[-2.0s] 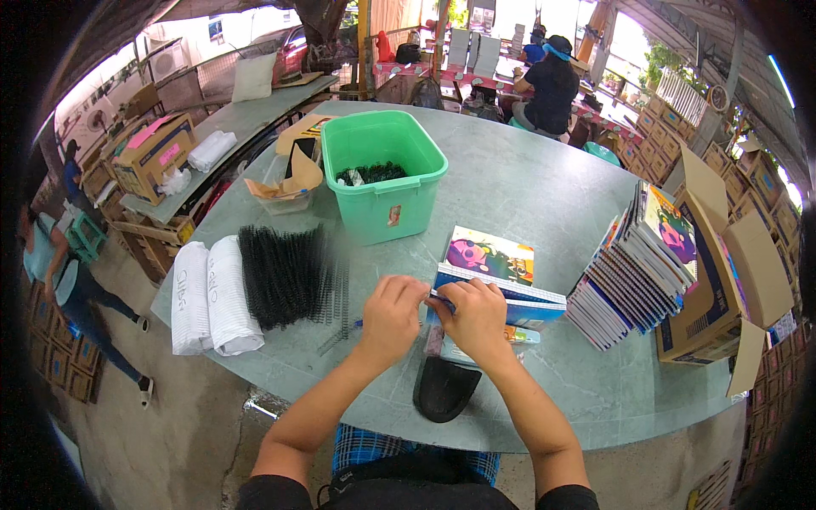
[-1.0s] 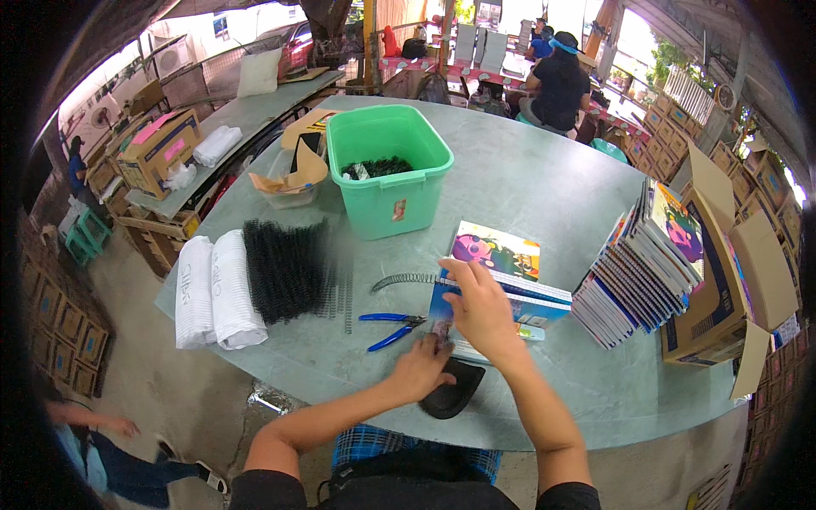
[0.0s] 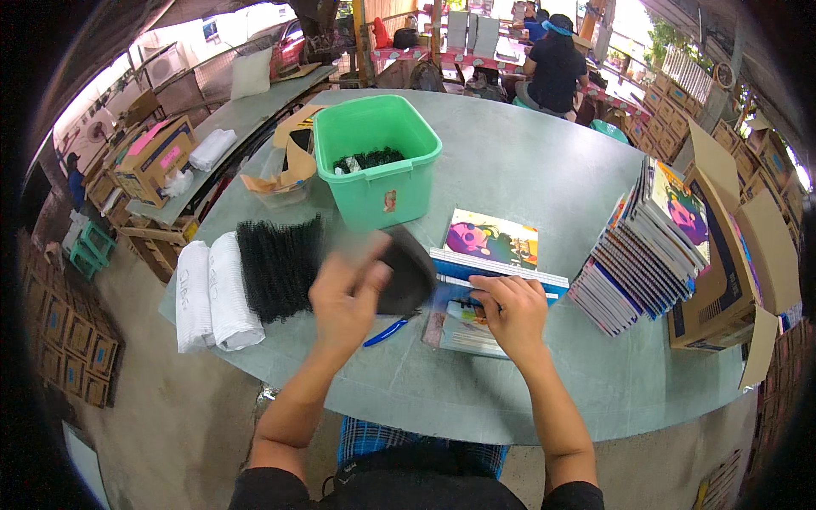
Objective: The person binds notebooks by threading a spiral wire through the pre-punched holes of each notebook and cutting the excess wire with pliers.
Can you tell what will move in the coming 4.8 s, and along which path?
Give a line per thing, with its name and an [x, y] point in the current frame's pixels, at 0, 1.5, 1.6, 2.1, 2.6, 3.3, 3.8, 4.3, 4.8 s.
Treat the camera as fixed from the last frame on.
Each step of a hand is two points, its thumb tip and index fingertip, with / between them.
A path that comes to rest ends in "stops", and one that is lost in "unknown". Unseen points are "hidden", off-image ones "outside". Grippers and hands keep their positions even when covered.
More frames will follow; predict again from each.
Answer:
black rubber pad: [398, 270] [477, 298] [475, 292] [496, 297] [462, 386] stops
blue-handled pliers: [390, 328] [390, 328] [390, 328] [390, 328] [390, 328] [390, 328] [390, 328] [370, 300] [381, 290]
blue illustrated notebook: [491, 295] [503, 299] [500, 296] [485, 288] [477, 296] [470, 296] [475, 311] [484, 291] [482, 289]
black spiral coil: hidden [383, 261] [382, 257] [416, 261] [462, 279] [461, 283] [468, 295] [492, 276] [493, 278]
left hand: [391, 283]/[395, 256] [456, 281]/[460, 252] [467, 290]/[474, 263] [487, 303]/[498, 277] [482, 359]/[489, 340] [535, 319]/[542, 308] [418, 348]/[423, 322] [392, 318]/[396, 308] [414, 300]/[410, 295]
right hand: [478, 293]/[476, 282] [519, 299]/[516, 290] [527, 296]/[515, 291] [558, 287]/[519, 289] [518, 307]/[518, 295] [522, 315]/[518, 305] [531, 308]/[526, 301] [430, 262]/[419, 244] [431, 272]/[409, 258]

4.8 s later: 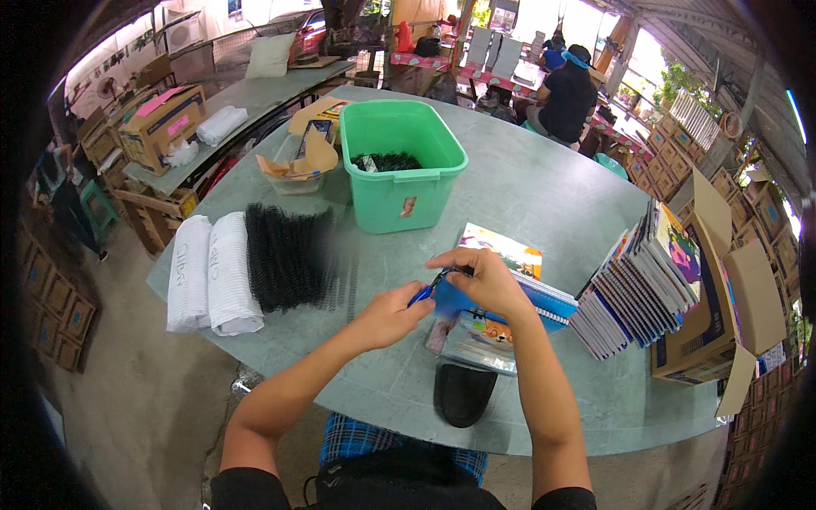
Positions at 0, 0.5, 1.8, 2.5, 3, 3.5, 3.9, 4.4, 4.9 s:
blue-handled pliers: [425, 292] [424, 292] [384, 312] [374, 291] [373, 292] [401, 310] stops
blue illustrated notebook: [502, 302] [504, 303] [486, 303] [493, 303] [752, 213] [679, 247] [678, 255] [675, 241] [675, 241]
blue illustrated notebook: [535, 287] [535, 287] [535, 287] [535, 287] [535, 287] [535, 287] [535, 287] [535, 287] [494, 302]
black spiral coil: [507, 293] [506, 295] [501, 290] [499, 290] [766, 175] hidden hidden hidden hidden
left hand: [432, 305]/[425, 301] [427, 305]/[419, 301] [399, 325]/[388, 308] [385, 290]/[375, 288] [382, 291]/[372, 288] [397, 308]/[384, 294] [394, 309]/[389, 296] [351, 290]/[345, 283] [359, 277]/[349, 276]
right hand: [451, 280]/[432, 264] [450, 284]/[432, 265] [526, 275]/[555, 218] [552, 323]/[561, 310] [780, 241]/[787, 223] [665, 244]/[665, 223] [644, 252]/[665, 228] [627, 290]/[636, 274] [561, 284]/[558, 287]

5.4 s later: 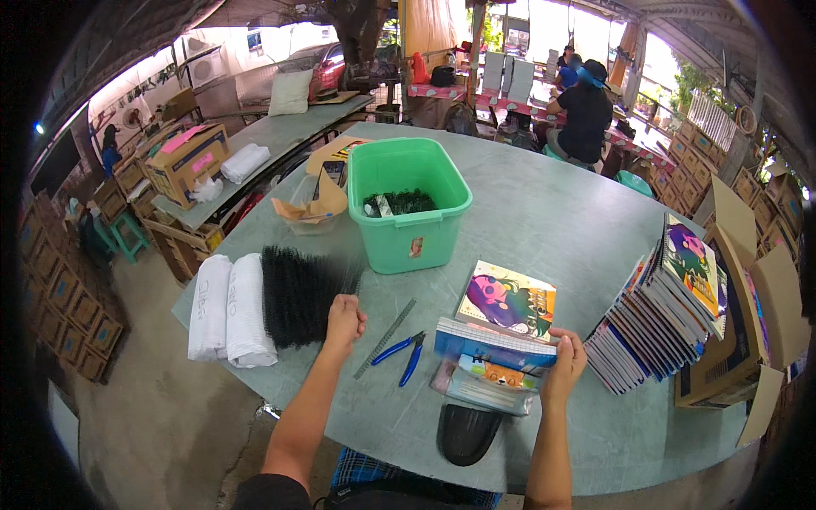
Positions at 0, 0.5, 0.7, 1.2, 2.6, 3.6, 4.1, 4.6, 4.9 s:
black rubber pad: [468, 433] [468, 433] [468, 433] [468, 433] [468, 433] [468, 433] [432, 343] [431, 336] [455, 370]
black spiral coil: [353, 275] [320, 238] [301, 242] [351, 315] hidden [410, 303] [396, 307] [420, 307] [434, 307]
left hand: [354, 296]/[359, 301] [315, 258]/[322, 260] [324, 264]/[328, 267] [322, 265]/[318, 248] [429, 333]/[424, 316] [455, 397]/[443, 375] [424, 357]/[430, 331] [414, 340]/[423, 316] [433, 358]/[451, 340]
right hand: [566, 337]/[551, 335] [566, 337]/[549, 337] [567, 336]/[554, 334] [462, 338]/[461, 314] [455, 336]/[452, 323] [446, 326]/[453, 315] [499, 347]/[505, 344] [490, 344]/[495, 345] [500, 347]/[505, 345]

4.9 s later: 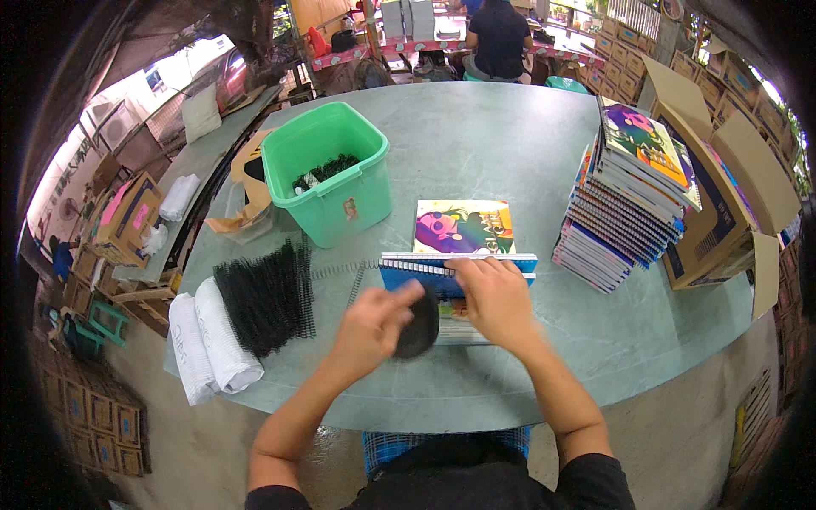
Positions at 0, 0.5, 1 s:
black rubber pad: [414, 321] [435, 311] [453, 305]
left hand: [393, 316]/[403, 291] [412, 300]/[418, 271] [435, 304]/[443, 279]
right hand: [458, 281]/[463, 278] [493, 272]/[490, 274] [496, 273]/[490, 275]

